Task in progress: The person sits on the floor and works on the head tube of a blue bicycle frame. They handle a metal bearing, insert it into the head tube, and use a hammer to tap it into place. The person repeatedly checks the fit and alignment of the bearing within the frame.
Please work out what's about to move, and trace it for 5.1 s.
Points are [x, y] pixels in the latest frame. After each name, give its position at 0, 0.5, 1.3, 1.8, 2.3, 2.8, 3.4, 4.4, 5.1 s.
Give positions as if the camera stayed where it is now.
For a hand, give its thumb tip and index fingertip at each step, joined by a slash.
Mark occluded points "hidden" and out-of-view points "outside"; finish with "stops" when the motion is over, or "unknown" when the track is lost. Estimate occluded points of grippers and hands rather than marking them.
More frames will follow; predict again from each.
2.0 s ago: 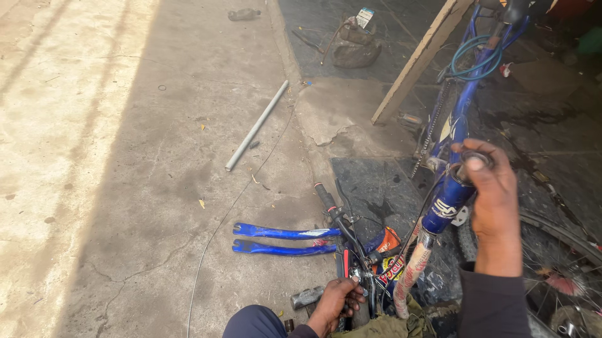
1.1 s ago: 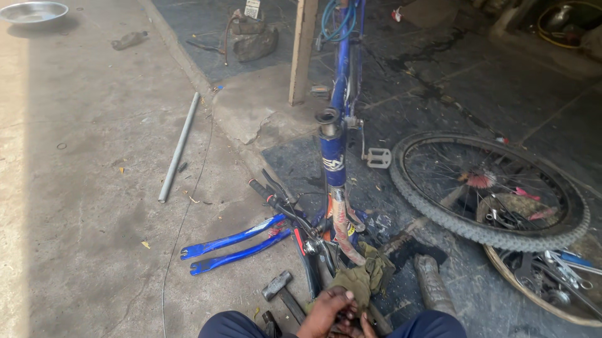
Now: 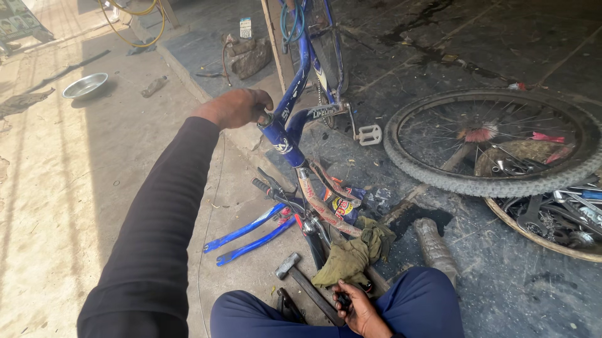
left hand: [264, 118]/[270, 104] [266, 121]/[264, 102] [273, 120]/[259, 103] [268, 113]/[258, 113] [270, 121]/[269, 107] [272, 117]/[265, 106] [277, 113]/[261, 110] [267, 101]/[271, 101] [276, 102]/[271, 96]

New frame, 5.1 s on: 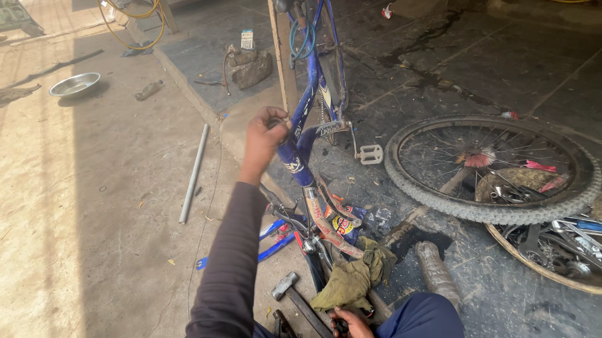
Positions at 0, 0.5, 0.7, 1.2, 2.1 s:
round metal headset bearing cup: [277, 123] [282, 127] [277, 135] [275, 133] [260, 136]
dark metal lock nut: [340, 326] [345, 327] [343, 328] [340, 329] [323, 326]
left hand: [286, 119]/[281, 112] [288, 118]/[269, 123] [286, 130]/[274, 123] [283, 135]/[273, 124] [266, 139]/[252, 130]
right hand: [336, 303]/[330, 314] [342, 308]/[337, 317] [340, 309]/[335, 318] [337, 310]/[333, 319] [321, 306]/[316, 318]

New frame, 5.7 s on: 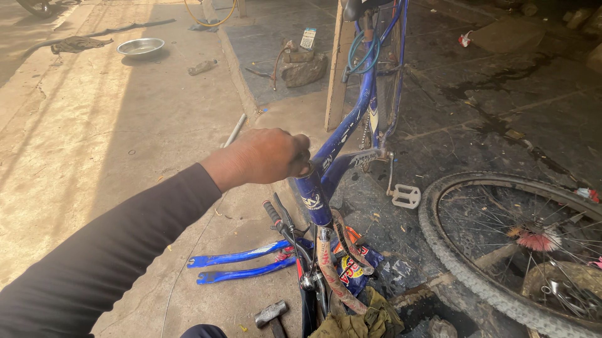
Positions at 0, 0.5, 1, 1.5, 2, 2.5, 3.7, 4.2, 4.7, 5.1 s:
round metal headset bearing cup: [303, 161] [304, 163] [307, 166] [306, 162] [305, 158] [312, 158] [320, 165] [319, 164] [321, 165] [322, 168]
dark metal lock nut: hidden hidden hidden hidden hidden [280, 335] [273, 304] [273, 303] [275, 304] [274, 308]
left hand: [304, 170]/[300, 156] [309, 176]/[319, 155] [325, 171]/[322, 150] [325, 149]/[327, 148] [283, 201]/[302, 183] [273, 307]/[293, 310] [272, 283]/[283, 291] [273, 284]/[285, 292] stops

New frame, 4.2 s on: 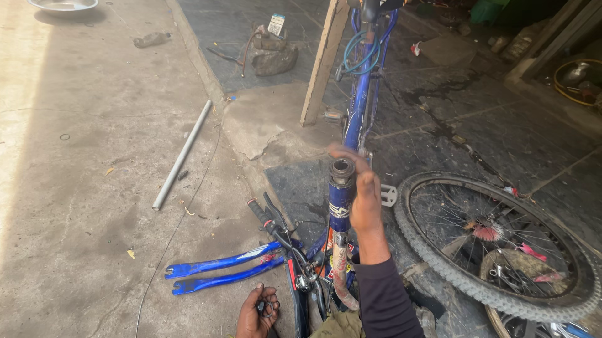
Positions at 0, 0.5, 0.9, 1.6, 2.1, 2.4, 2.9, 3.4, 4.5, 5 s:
round metal headset bearing cup: [342, 168] [343, 169] [343, 172] [343, 175] [344, 175] [344, 176] [345, 178] [339, 175] stops
right hand: [396, 176]/[356, 164] [389, 175]/[354, 169] [399, 173]/[360, 162] [408, 175]/[361, 173] [403, 174]/[368, 170] [399, 176]/[364, 165] [399, 178]/[361, 169] [393, 178]/[352, 174] [402, 182]/[363, 176] [393, 173]/[359, 174]

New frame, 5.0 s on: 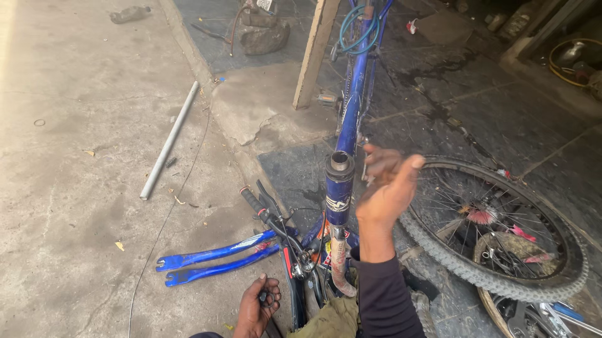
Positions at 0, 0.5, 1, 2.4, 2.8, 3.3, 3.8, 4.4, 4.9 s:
right hand: [400, 159]/[362, 160] [401, 168]/[359, 162] [398, 166]/[360, 158] [389, 166]/[357, 154] [391, 167]/[357, 157] [320, 172]/[335, 153] [321, 172]/[341, 154] [325, 175]/[331, 154] [326, 183]/[326, 155]

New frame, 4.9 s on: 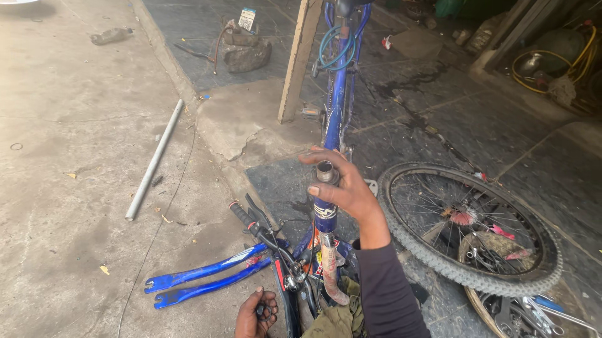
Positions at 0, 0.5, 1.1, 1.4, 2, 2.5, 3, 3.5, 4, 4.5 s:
dark metal lock nut: [261, 310] [260, 309] [259, 307] [271, 314] outside outside outside outside outside hidden
thin silver metal ring: hidden hidden hidden hidden [295, 302] [322, 161] [325, 148] [335, 158] [324, 159] [321, 164]
left hand: [259, 288]/[271, 297] [258, 289]/[271, 296] [258, 286]/[270, 293] [266, 289]/[282, 293] [316, 290]/[301, 269] [348, 167]/[333, 152] [352, 154]/[326, 137] [357, 161]/[339, 157] [345, 154]/[328, 154] [343, 160]/[325, 153]
right hand: [311, 189]/[309, 163] [308, 186]/[313, 162] [305, 193]/[329, 164] [310, 293]/[311, 275] [302, 336]/outside outside outside outside outside outside

